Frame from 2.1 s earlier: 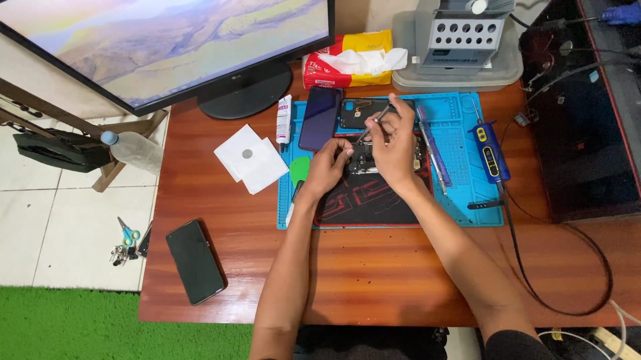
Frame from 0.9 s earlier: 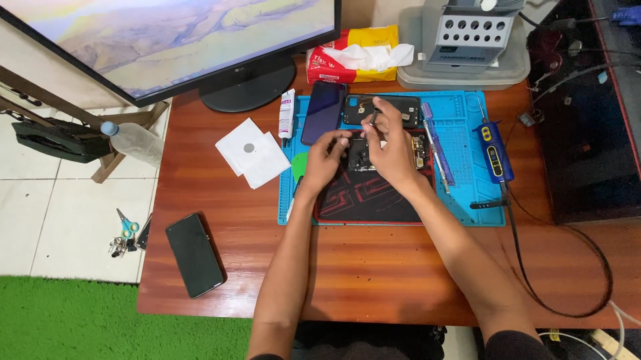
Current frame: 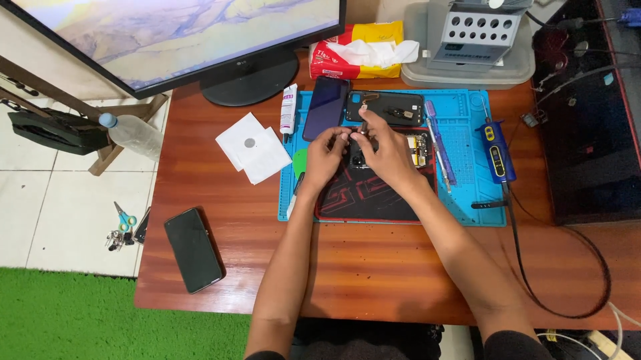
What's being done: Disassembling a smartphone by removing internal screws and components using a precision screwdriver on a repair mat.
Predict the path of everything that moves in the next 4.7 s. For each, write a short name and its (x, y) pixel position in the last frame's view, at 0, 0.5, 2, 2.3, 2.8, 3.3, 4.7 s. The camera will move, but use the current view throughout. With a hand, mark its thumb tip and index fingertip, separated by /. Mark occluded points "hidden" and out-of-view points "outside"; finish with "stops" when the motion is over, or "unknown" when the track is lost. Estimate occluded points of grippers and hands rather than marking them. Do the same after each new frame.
silver precision screwdriver: (363, 129) (362, 131) (364, 130) (366, 129) (365, 133) (362, 135) (379, 122)
left hand: (343, 134)/(349, 132) (344, 135)/(350, 131) (355, 145)/(358, 138) (355, 146)/(360, 140) (353, 149)/(358, 143) (352, 153)/(358, 147) (357, 143)/(361, 140)
right hand: (358, 137)/(363, 111) (360, 138)/(361, 114) (359, 141)/(366, 114) (360, 139)/(367, 110) (356, 139)/(360, 114) (355, 141)/(357, 118) (378, 118)/(399, 91)

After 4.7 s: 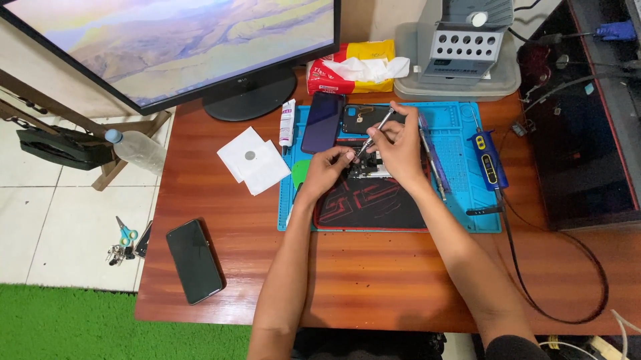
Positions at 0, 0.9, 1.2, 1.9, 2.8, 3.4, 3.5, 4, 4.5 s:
left hand: (353, 154)/(357, 151) (354, 158)/(357, 155) (354, 158)/(357, 156) (343, 153)/(348, 162) (361, 162)/(355, 155) (361, 163)/(354, 158) (360, 163)/(354, 158) (359, 161)/(353, 157) (328, 138)/(329, 137)
right hand: (372, 129)/(392, 104) (370, 134)/(383, 105) (371, 134)/(383, 105) (372, 132)/(385, 103) (384, 122)/(407, 95) (379, 125)/(401, 97) (377, 127)/(399, 99) (369, 133)/(392, 107) (358, 144)/(368, 118)

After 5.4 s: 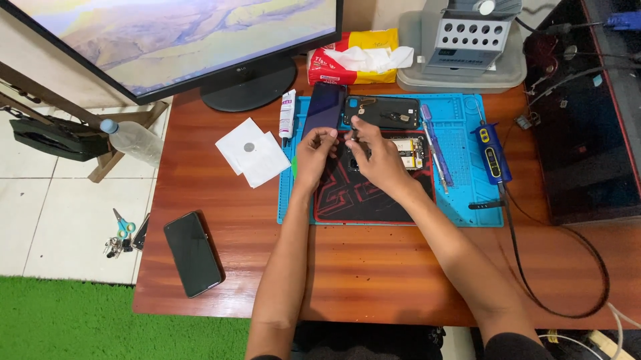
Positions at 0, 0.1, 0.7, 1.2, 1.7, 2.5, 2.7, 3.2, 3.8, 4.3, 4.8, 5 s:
silver precision screwdriver: (355, 136) (356, 138) (355, 137) (357, 137) (360, 135) (356, 139) (355, 135) (357, 135) (356, 137) (359, 135) (359, 134) (365, 127)
left hand: (334, 131)/(335, 133) (336, 133)/(337, 134) (350, 143)/(351, 139) (349, 146)/(353, 141) (350, 149)/(357, 142) (349, 146)/(356, 142) (347, 146)/(354, 141) (349, 146)/(356, 143) (348, 150)/(355, 143) stops
right hand: (349, 144)/(355, 118) (349, 146)/(356, 121) (351, 143)/(352, 120) (353, 142)/(354, 120) (353, 143)/(360, 118) (348, 143)/(350, 122) (352, 148)/(355, 123) (351, 147)/(355, 120) (351, 146)/(355, 121) (354, 144)/(359, 118) (353, 144)/(359, 116) (358, 136)/(373, 108)

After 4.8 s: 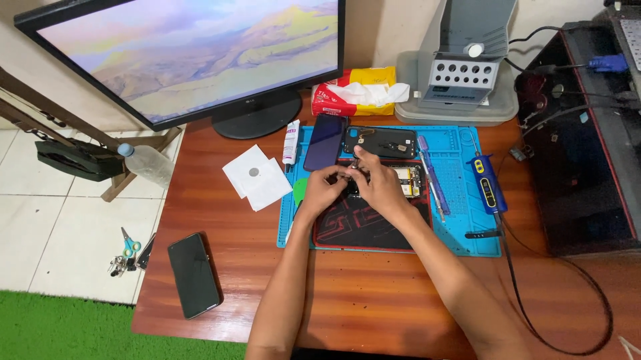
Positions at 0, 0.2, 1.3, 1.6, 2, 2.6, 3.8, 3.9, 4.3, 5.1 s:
silver precision screwdriver: (357, 164) (363, 157) (369, 162) (368, 162) (370, 161) (371, 160) (382, 152) (382, 154) stops
right hand: (351, 172)/(357, 147) (356, 166)/(370, 140) (369, 155)/(388, 137) (369, 155)/(389, 137) (371, 153)/(390, 137) (375, 152)/(392, 137) (386, 146)/(408, 134) stops

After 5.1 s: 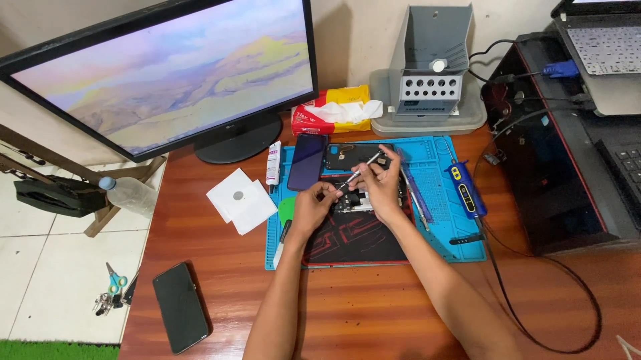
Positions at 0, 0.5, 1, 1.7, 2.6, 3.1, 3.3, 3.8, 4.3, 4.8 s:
silver precision screwdriver: (359, 171) (353, 171) (341, 180) (335, 186) (339, 181) (340, 181) (339, 181) (337, 183) (339, 180) (352, 172)
left hand: (340, 193)/(337, 194) (342, 196)/(336, 189) (290, 171)/(310, 181) (292, 172)/(311, 183) (294, 173)/(311, 183) (295, 173)/(311, 183) (295, 173)/(311, 183) (297, 172)/(313, 183) (313, 176)/(318, 183) (341, 198)/(341, 192)
right hand: (364, 164)/(384, 146) (353, 168)/(371, 144) (335, 189)/(341, 164) (330, 196)/(332, 171) (338, 188)/(337, 164) (341, 189)/(339, 165) (340, 189)/(337, 166) (338, 191)/(335, 168) (340, 188)/(337, 162) (353, 170)/(367, 145)

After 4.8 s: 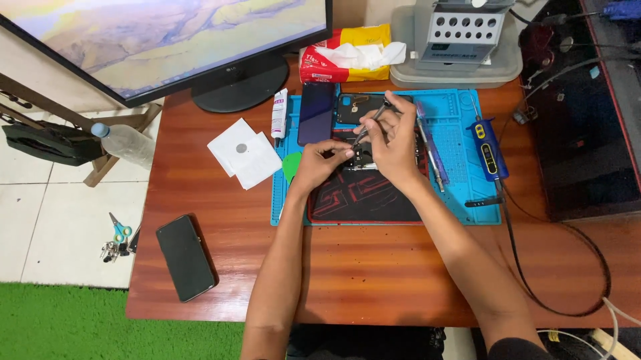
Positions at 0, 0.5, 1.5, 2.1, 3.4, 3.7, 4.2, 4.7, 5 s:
right hand: (371, 122)/(389, 93) (372, 121)/(392, 91) (383, 114)/(409, 88) (383, 114)/(410, 89) (368, 125)/(384, 95) (366, 129)/(376, 100) (361, 136)/(366, 109) (358, 140)/(362, 113) (357, 142)/(360, 115)

